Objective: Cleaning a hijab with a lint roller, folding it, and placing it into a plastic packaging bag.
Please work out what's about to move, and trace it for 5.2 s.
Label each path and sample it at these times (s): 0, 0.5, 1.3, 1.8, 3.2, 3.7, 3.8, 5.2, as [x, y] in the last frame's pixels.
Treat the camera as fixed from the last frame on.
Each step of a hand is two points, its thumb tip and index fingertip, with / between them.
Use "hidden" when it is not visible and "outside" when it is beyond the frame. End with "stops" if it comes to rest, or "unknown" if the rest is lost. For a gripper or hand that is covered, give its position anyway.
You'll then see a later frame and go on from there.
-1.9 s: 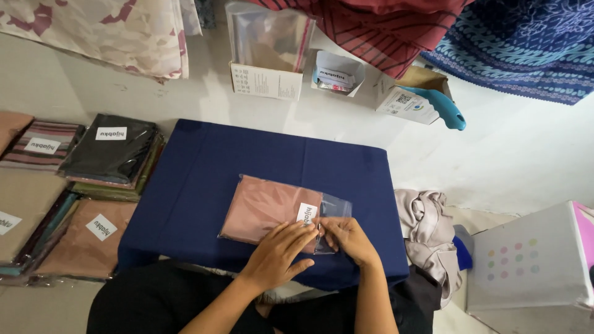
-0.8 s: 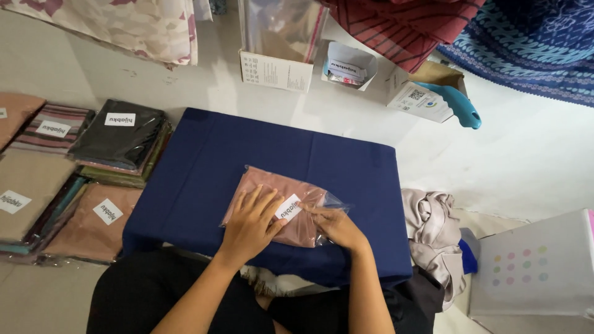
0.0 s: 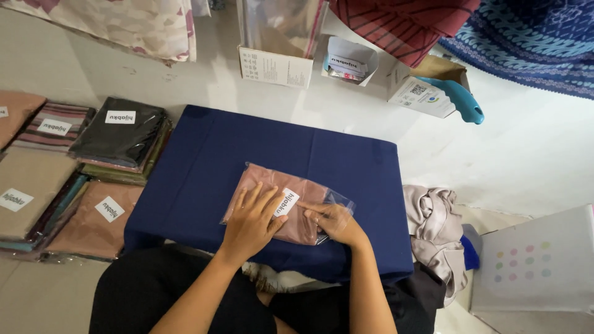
pink hijab in clear plastic bag: [283, 205] [282, 204] [280, 205] [280, 205] [288, 206] [295, 201] [299, 202] [305, 186]
white hijabku label card: [286, 202] [286, 203] [284, 204] [280, 203] [279, 201] [276, 195] [277, 194] hidden
left hand: [288, 217]/[284, 195] [289, 217]/[284, 196] [288, 218]/[282, 195] [288, 217]/[285, 196] [287, 218]/[286, 194] [327, 180]/[324, 169] [330, 185]/[325, 178] [276, 226]/[274, 223]
right hand: [305, 215]/[301, 209] [306, 212]/[301, 209] [307, 216]/[302, 210] [303, 215]/[300, 211] [352, 217]/[353, 202] [347, 224]/[354, 203] [348, 223]/[356, 202] [328, 231]/[330, 219]

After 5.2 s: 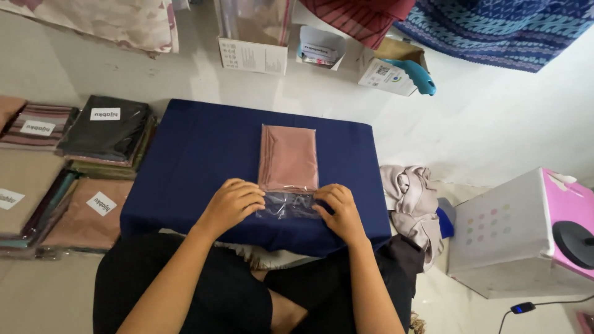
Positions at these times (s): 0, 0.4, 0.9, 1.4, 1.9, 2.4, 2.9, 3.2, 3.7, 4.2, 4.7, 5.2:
left hand: [264, 205]/[262, 203] [260, 206]/[258, 205] [263, 185]/[258, 184] [261, 174]/[254, 180] [263, 172]/[254, 179] [301, 159]/[295, 137] [292, 162]/[291, 139] stops
right hand: [313, 206]/[314, 195] [317, 207]/[315, 204] [318, 189]/[318, 192] [321, 184]/[322, 189] [319, 180]/[323, 185] [318, 180]/[322, 184] [285, 147]/[295, 133] [286, 150]/[294, 137] stops

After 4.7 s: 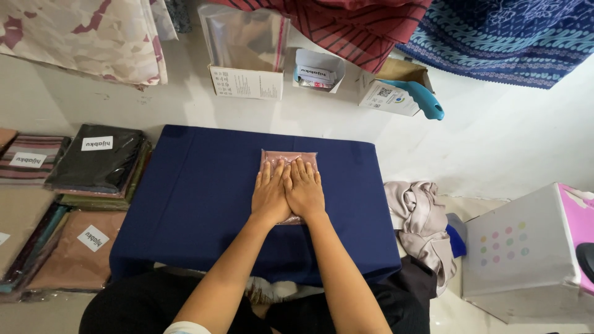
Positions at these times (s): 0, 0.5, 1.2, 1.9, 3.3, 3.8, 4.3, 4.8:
pink hijab in clear plastic bag: [288, 186] [288, 186] [286, 187] [287, 188] [294, 214] stops
left hand: [288, 190]/[290, 165] [288, 191]/[289, 166] [280, 207]/[279, 195] [274, 216]/[274, 216] [292, 196]/[287, 176] [294, 197]/[287, 178] [293, 197]/[287, 178] [302, 186]/[289, 174]
right hand: [285, 175]/[293, 164] [284, 175]/[293, 165] [286, 175]/[292, 163] [305, 231]/[303, 213] [298, 201]/[303, 179] [298, 203]/[301, 182] [298, 203]/[301, 182] [312, 194]/[326, 168]

